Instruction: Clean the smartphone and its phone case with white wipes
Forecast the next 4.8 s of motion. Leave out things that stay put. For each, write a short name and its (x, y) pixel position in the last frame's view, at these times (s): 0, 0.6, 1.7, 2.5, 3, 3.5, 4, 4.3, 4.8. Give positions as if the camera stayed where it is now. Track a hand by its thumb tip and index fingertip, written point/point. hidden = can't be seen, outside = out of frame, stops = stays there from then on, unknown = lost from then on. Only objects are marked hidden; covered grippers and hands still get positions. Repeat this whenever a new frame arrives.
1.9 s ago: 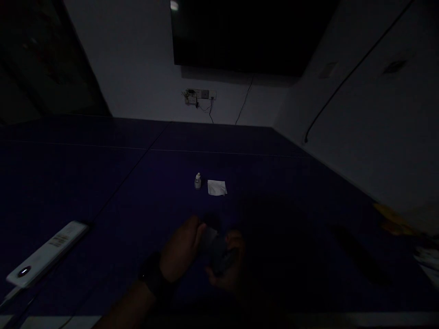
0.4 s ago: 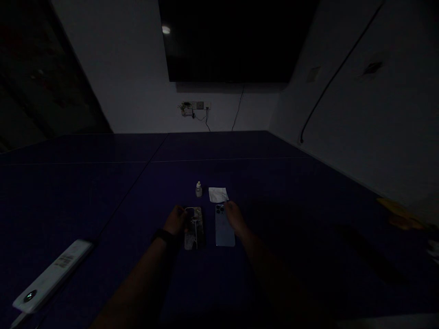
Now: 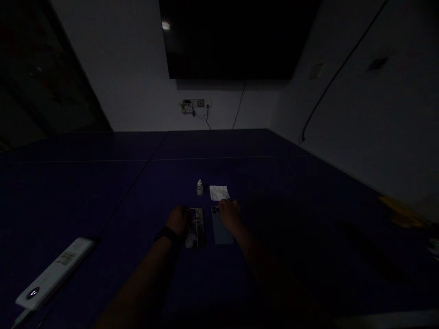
white wipe: (219, 193) (219, 193) (221, 181) (214, 188) stops
small clear bottle with white top: (200, 187) (200, 187) (200, 187) (199, 187) (197, 171) (206, 172) stops
right hand: (220, 205)/(218, 209) (229, 194)/(227, 194) (226, 180)/(225, 180) (218, 188)/(217, 185) stops

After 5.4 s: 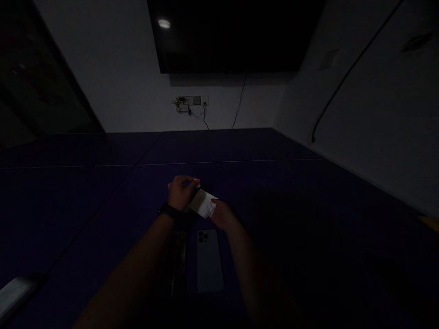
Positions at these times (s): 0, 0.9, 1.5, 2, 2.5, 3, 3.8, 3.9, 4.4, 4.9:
patterned phone case with pale interior: (177, 262) (177, 262) (173, 257) (167, 275) (160, 297) (162, 285) (162, 290) stops
white wipe: (204, 204) (204, 203) (206, 202) (204, 208) (201, 215) (197, 225) (178, 244) (178, 246) (178, 250) (177, 261)
small clear bottle with white top: (195, 185) (185, 203) stops
left hand: (197, 179)/(196, 183) (186, 198)/(185, 198) (191, 262)/(167, 237) unknown

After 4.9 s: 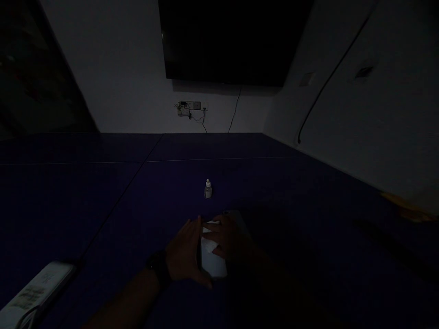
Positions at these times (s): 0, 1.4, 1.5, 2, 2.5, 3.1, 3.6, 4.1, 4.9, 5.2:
patterned phone case with pale interior: (213, 251) (213, 251) (213, 251) (215, 252) (211, 257) (204, 261) (204, 258) (203, 238) stops
white wipe: (210, 238) (209, 237) (210, 234) (210, 236) (204, 241) (194, 247) (193, 245) (204, 240) (208, 239) (210, 241)
left hand: (209, 289)/(203, 218) (209, 288)/(204, 217) (210, 288)/(204, 217) (208, 292)/(204, 217) (193, 267)/(199, 215) (190, 273)/(202, 228) (191, 271)/(200, 230) (198, 257)/(192, 225) (195, 257)/(192, 224) (194, 258)/(192, 224)
right hand: (212, 251)/(202, 237) (212, 239)/(202, 235) (212, 238)/(203, 234) (212, 240)/(202, 233) (208, 243)/(194, 239) (193, 253)/(185, 253) (193, 251)/(185, 250) (206, 242)/(196, 243) (208, 245)/(197, 248) (210, 245)/(198, 248)

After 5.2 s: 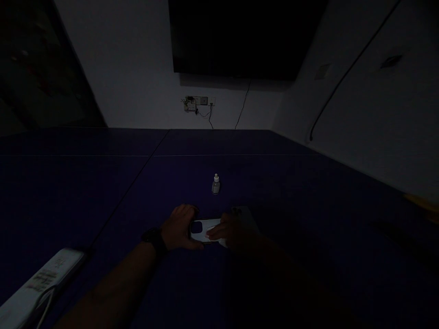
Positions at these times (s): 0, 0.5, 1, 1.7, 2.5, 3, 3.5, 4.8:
white wipe: (217, 236) (216, 233) (214, 235) (213, 229) (208, 230) (213, 227) (215, 223) (211, 228)
right hand: (218, 240)/(206, 243) (219, 238)/(206, 240) (218, 238)/(205, 239) (216, 231)/(205, 230) (214, 232)/(203, 230) (218, 230)/(206, 230) (218, 228)/(207, 227) (214, 229)/(204, 228)

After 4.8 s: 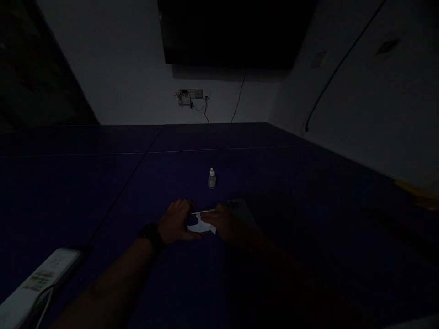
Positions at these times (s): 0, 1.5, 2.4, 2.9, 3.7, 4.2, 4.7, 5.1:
white wipe: (208, 221) (213, 219) (207, 222) (210, 222) (215, 221) (216, 219) stops

